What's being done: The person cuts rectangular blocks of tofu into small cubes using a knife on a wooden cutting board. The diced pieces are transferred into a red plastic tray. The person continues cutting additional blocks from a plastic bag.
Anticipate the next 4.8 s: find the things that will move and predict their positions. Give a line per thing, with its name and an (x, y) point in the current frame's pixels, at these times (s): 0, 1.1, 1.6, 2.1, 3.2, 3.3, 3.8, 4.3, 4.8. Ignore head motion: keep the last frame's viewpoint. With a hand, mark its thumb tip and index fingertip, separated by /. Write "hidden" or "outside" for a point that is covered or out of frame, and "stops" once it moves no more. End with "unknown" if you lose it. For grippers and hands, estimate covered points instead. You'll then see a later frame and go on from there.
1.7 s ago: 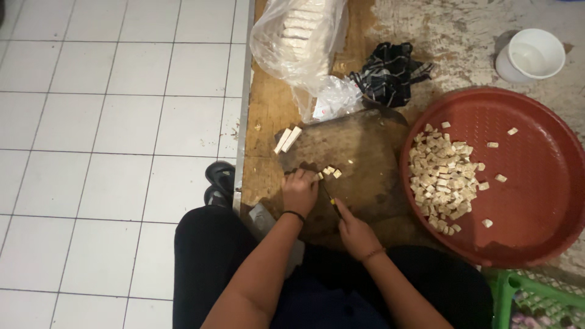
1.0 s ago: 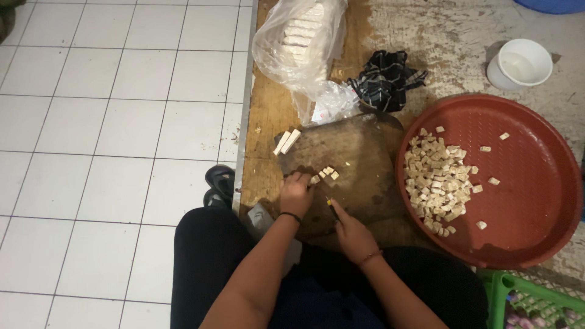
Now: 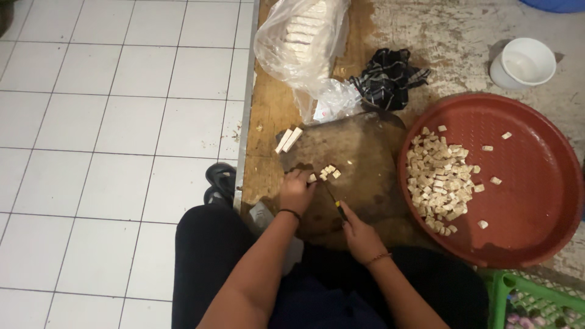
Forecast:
yellow and black utility knife: (337, 203) (325, 203) (348, 195) (350, 178) (349, 179) (353, 177) (355, 176) (346, 180) (332, 180)
first batch of tofu cubes: (327, 173) (327, 173) (327, 173) (317, 180) (325, 181) (325, 181) (318, 182) (325, 176) (310, 184)
left hand: (314, 184)/(311, 175) (310, 182)/(307, 179) (308, 185)/(306, 179) (305, 184)/(304, 180) (354, 167)/(359, 159) (318, 169)/(320, 162) (320, 190)/(312, 178) (332, 173)/(329, 170) (417, 175)/(417, 164)
right hand: (345, 224)/(343, 202) (333, 221)/(329, 198) (355, 216)/(355, 192) (349, 198)/(354, 176) (346, 199)/(352, 180) (351, 197)/(358, 177) (353, 194)/(358, 175) (345, 197)/(346, 182) (333, 209)/(332, 196)

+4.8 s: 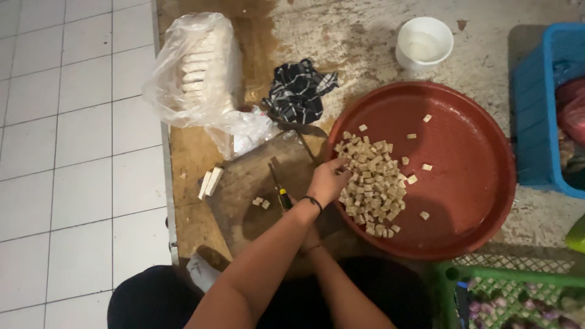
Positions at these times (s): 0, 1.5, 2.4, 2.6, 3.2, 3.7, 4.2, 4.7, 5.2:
yellow and black utility knife: (282, 193) (297, 185) (287, 185) (294, 183) (293, 187) (301, 203) (300, 180) stops
first batch of tofu cubes: (261, 203) (263, 194) (333, 149) (268, 200) (300, 176) hidden hidden hidden hidden
long tofu strip: (214, 181) (214, 181) (214, 181) (214, 181) (214, 181) (214, 181) (215, 170) (227, 172) (249, 192)
left hand: (349, 172)/(348, 160) (257, 193)/(256, 188) (325, 164)/(325, 151) (262, 169)/(263, 161) (297, 181)/(295, 177) (303, 172)/(299, 163) (220, 173)/(208, 163) (230, 178)/(228, 169) (251, 202)/(249, 187)
right hand: (289, 221)/(288, 208) (298, 205)/(298, 191) (290, 211)/(289, 202) (294, 201)/(294, 189) (294, 207)/(292, 200) (302, 200)/(299, 193) (301, 198)/(300, 190) stops

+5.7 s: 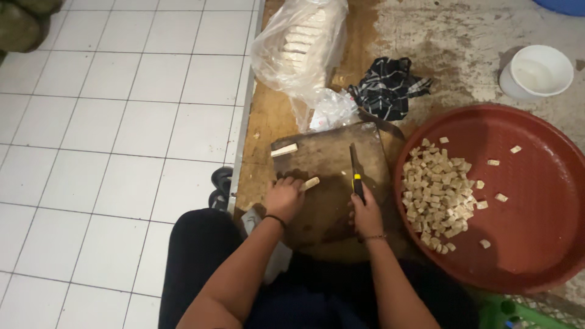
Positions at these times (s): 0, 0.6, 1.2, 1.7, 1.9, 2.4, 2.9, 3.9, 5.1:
yellow and black utility knife: (357, 179) (352, 187) (346, 195) (344, 197) (338, 198) (331, 199) (333, 199) (339, 204) (331, 202)
long tofu strip: (307, 186) (305, 179) (311, 187) (309, 184) (310, 182) (316, 177) stops
left hand: (301, 192)/(301, 184) (300, 188)/(294, 174) (310, 191)/(308, 184) (312, 187)/(309, 172) (316, 185)/(313, 172) (319, 179)/(317, 173) (320, 180)/(317, 176) (320, 181)/(316, 172) (319, 180)/(317, 177)
right hand: (354, 198)/(357, 184) (353, 207)/(359, 188) (349, 216)/(355, 197) (346, 217)/(351, 198) (342, 219)/(345, 196) (338, 221)/(336, 197) (338, 222)/(336, 199) (343, 227)/(343, 204) (337, 222)/(334, 201)

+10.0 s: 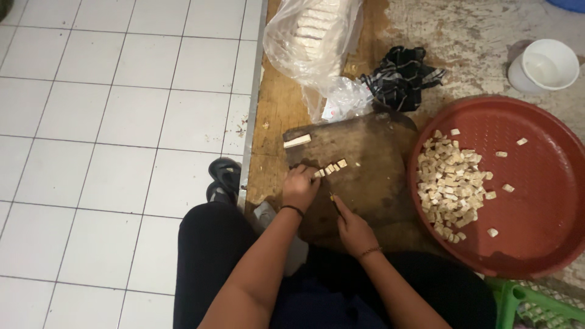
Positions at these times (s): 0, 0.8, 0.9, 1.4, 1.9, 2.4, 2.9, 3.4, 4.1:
yellow and black utility knife: (332, 196) (332, 200) (331, 201) (329, 196) (336, 202) (335, 206) (328, 198) (327, 199) (359, 186)
right hand: (339, 218)/(335, 196) (339, 223)/(335, 198) (338, 222)/(334, 198) (337, 218)/(332, 196) (343, 223)/(340, 199) (344, 227)/(340, 204) (336, 220)/(332, 197) (333, 220)/(330, 196) (364, 212)/(366, 187)

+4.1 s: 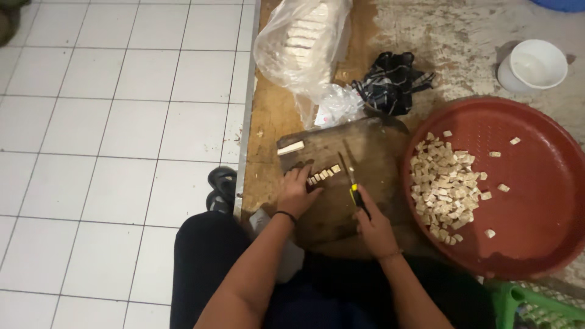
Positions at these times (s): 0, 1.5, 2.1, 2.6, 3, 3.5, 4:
yellow and black utility knife: (354, 188) (348, 182) (339, 180) (341, 177) (350, 180) (349, 178) (334, 196)
long tofu strip: (323, 175) (318, 170) (313, 187) (313, 187) (313, 187) (310, 182) (390, 163)
left hand: (319, 189)/(311, 166) (328, 172)/(323, 165) (440, 176)/(437, 167) (468, 227)/(473, 193) (461, 226)/(471, 205) (317, 188)/(314, 176) (390, 169)/(395, 158)
right hand: (359, 213)/(361, 189) (342, 204)/(350, 183) (334, 201)/(342, 182) (334, 198)/(345, 177) (343, 203)/(354, 182) (343, 198)/(353, 178) (329, 207)/(333, 197)

